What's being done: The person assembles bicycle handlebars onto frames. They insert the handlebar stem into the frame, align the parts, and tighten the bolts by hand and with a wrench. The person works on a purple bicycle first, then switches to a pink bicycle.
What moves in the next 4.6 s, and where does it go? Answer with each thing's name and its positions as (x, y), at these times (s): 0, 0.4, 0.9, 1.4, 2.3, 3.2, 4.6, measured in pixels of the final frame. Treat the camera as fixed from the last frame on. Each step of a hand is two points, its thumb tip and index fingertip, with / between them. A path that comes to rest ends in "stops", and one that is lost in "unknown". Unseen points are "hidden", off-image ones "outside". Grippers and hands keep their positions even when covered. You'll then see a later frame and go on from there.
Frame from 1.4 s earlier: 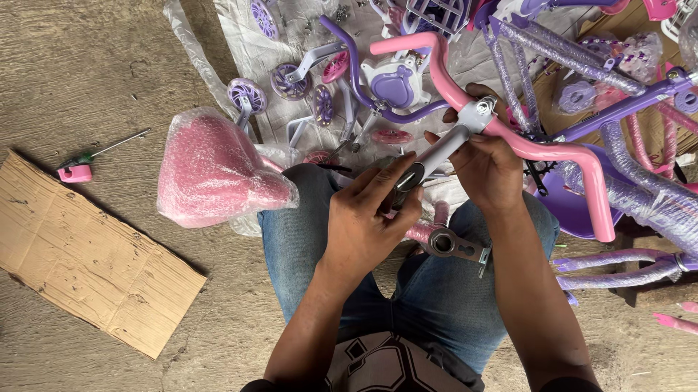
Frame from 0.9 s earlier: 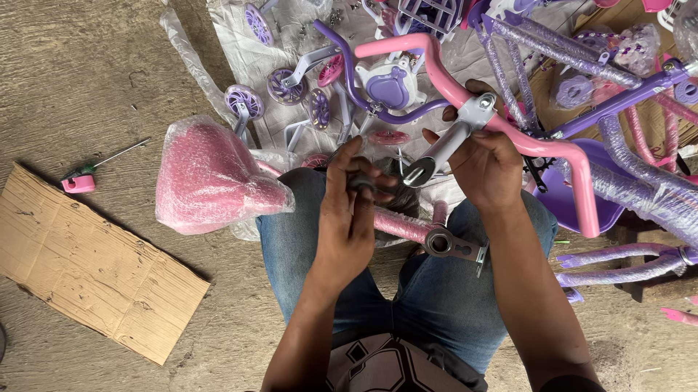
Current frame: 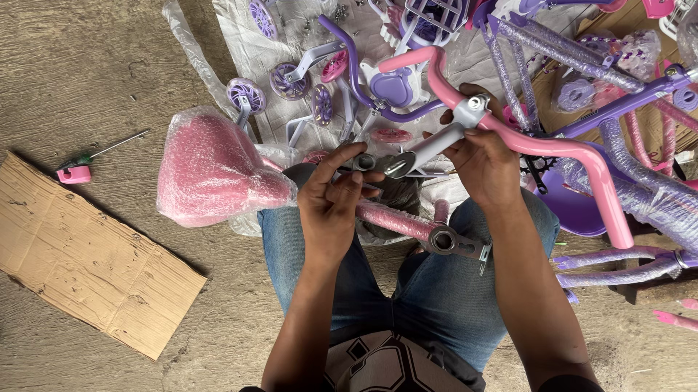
pink handlebar with gray stem: (471, 112) (467, 111) (462, 113) (466, 113) (469, 111) (476, 109) (470, 137)
dark metal stem wedge nut: (364, 162) (378, 167) (381, 168) (393, 167) (385, 156) (422, 166) (448, 161)
left hand: (358, 174)/(357, 146) (370, 174)/(369, 159) (373, 178)/(370, 150) (390, 181)/(392, 150) (383, 166)/(374, 143) (439, 174)/(429, 145) (465, 172)/(461, 121)
right hand: (472, 131)/(468, 91) (469, 132)/(463, 93) (465, 132)/(458, 94) (469, 131)/(463, 97) (461, 125)/(463, 91) (476, 122)/(468, 89) (465, 164)/(453, 143)

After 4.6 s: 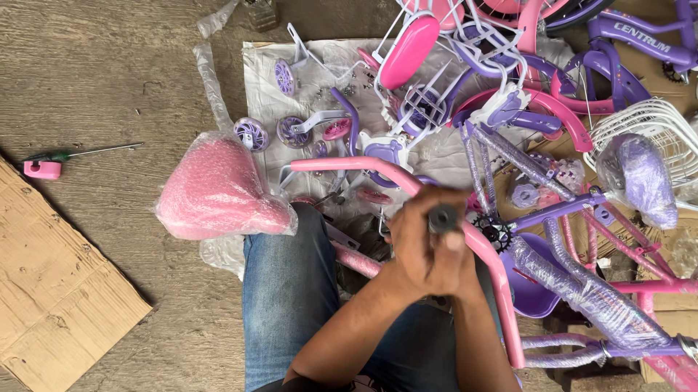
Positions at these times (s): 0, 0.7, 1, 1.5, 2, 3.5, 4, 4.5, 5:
pink handlebar with gray stem: (445, 211) (448, 220) (453, 224) (451, 229) (451, 228) (448, 226) (447, 229) (447, 228) (437, 227)
dark metal stem wedge nut: (442, 219) (441, 283) (453, 286) (459, 297) (450, 295) (454, 293) (455, 294) (446, 290) (428, 285)
left hand: (455, 229)/(453, 191) (447, 299)/(450, 254) (454, 302)/(453, 257) (464, 314)/(467, 267) (463, 311)/(462, 266) (464, 309)/(472, 254) (473, 309)/(464, 264) (456, 312)/(460, 257) (431, 302)/(441, 253)
right hand: (440, 233)/(431, 214) (439, 236)/(429, 219) (438, 239)/(427, 222) (436, 242)/(424, 227) (434, 245)/(422, 230) (430, 251)/(416, 239) (426, 253)/(413, 242) stops

